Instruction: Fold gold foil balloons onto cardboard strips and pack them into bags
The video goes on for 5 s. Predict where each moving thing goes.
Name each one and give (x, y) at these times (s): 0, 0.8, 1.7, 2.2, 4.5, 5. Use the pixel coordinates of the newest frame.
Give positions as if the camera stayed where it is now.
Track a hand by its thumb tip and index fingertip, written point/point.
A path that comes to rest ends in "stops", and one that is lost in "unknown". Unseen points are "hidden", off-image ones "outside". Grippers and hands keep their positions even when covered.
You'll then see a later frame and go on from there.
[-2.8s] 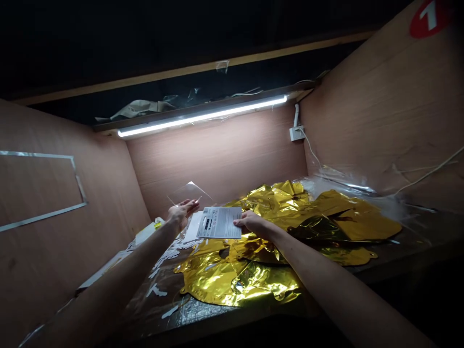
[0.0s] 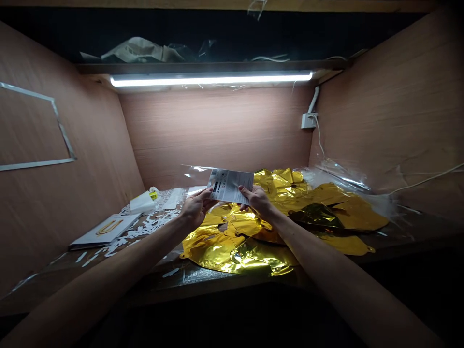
printed cardboard card: (231, 186) (211, 186) (210, 189) (209, 186) hidden (234, 176)
clear plastic bag: (203, 177) (197, 180) (206, 187) (209, 186) hidden (236, 177)
right hand: (237, 187)/(239, 194) (229, 195)/(229, 202) (229, 196)/(226, 196) (230, 195)/(231, 196) (296, 175)/(299, 171) (292, 171)/(294, 168)

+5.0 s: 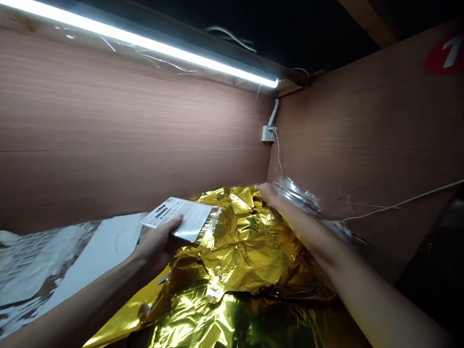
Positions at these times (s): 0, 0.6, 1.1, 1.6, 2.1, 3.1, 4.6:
printed cardboard card: (178, 217) (107, 284) (86, 311) (76, 320) (69, 323) (81, 336) (109, 302)
clear plastic bag: (181, 218) (115, 284) (92, 313) (82, 322) (76, 325) (87, 339) (111, 307)
thin white straw: hidden (170, 269) (154, 313) (155, 313) (154, 313) (158, 325) hidden
left hand: (183, 219)/(184, 215) (103, 288)/(107, 281) (68, 315)/(84, 295) (57, 327)/(75, 298) (55, 332)/(72, 308) (88, 347)/(96, 335) outside
right hand: (255, 192)/(256, 189) (207, 262)/(222, 233) (193, 310)/(213, 276) (199, 310)/(221, 284) (196, 311)/(222, 281) (163, 343)/outside outside

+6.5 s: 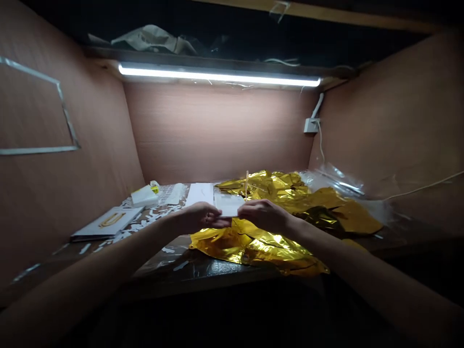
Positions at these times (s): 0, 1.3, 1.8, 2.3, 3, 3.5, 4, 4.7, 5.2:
printed cardboard card: (228, 205) (234, 228) (152, 193) (105, 230) (97, 229) (111, 220) stops
clear plastic bag: (228, 205) (234, 228) (152, 193) (105, 230) (97, 229) (111, 220) stops
gold foil balloon: (243, 247) (243, 247) (243, 247) (243, 247) (243, 247) (243, 247) (243, 247) (243, 247) (216, 245)
left hand: (222, 213)/(224, 216) (226, 242)/(227, 234) (142, 197)/(140, 184) (97, 227)/(88, 235) (100, 238)/(113, 221) (104, 224)/(113, 214) (135, 224)/(130, 212) (209, 223)/(210, 221) (201, 218)/(203, 217)

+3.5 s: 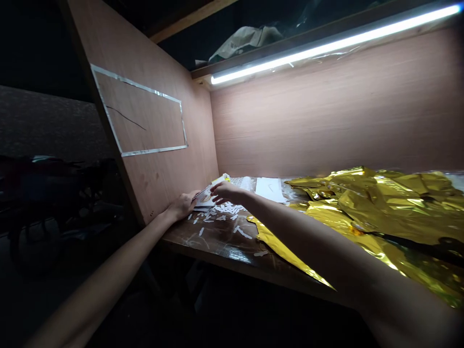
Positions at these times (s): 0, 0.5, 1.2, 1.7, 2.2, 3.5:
gold foil balloon: (330, 227) (330, 227) (330, 227) (317, 242) (314, 188) (372, 181)
left hand: (201, 199)/(205, 193) (220, 203)/(215, 193) (284, 215)/(284, 213) (275, 209)/(276, 208) unknown
right hand: (212, 198)/(209, 195) (319, 178)/(317, 178) (375, 330)/(346, 286) (374, 274)/(376, 290) (344, 171)/(364, 182) (327, 232)/(338, 202)

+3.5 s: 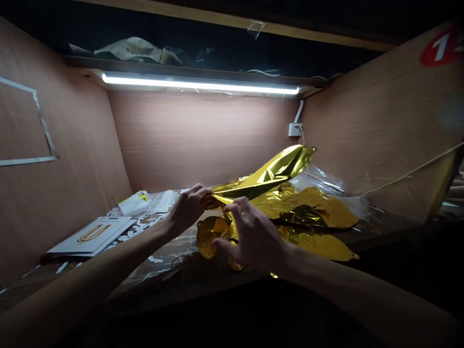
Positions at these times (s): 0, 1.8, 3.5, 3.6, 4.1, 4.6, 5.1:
gold foil balloon: (250, 189) (240, 235) (245, 234) (246, 234) (225, 217) (212, 215) (212, 217)
left hand: (209, 197)/(213, 195) (196, 239)/(206, 244) (201, 235)/(194, 242) (201, 235)/(192, 242) (193, 236)/(182, 236) unknown
right hand: (219, 238)/(225, 210) (240, 215)/(245, 223) (260, 259)/(249, 223) (260, 268)/(249, 225) (260, 197)/(251, 195) (234, 214)/(236, 215) (234, 217)/(239, 217)

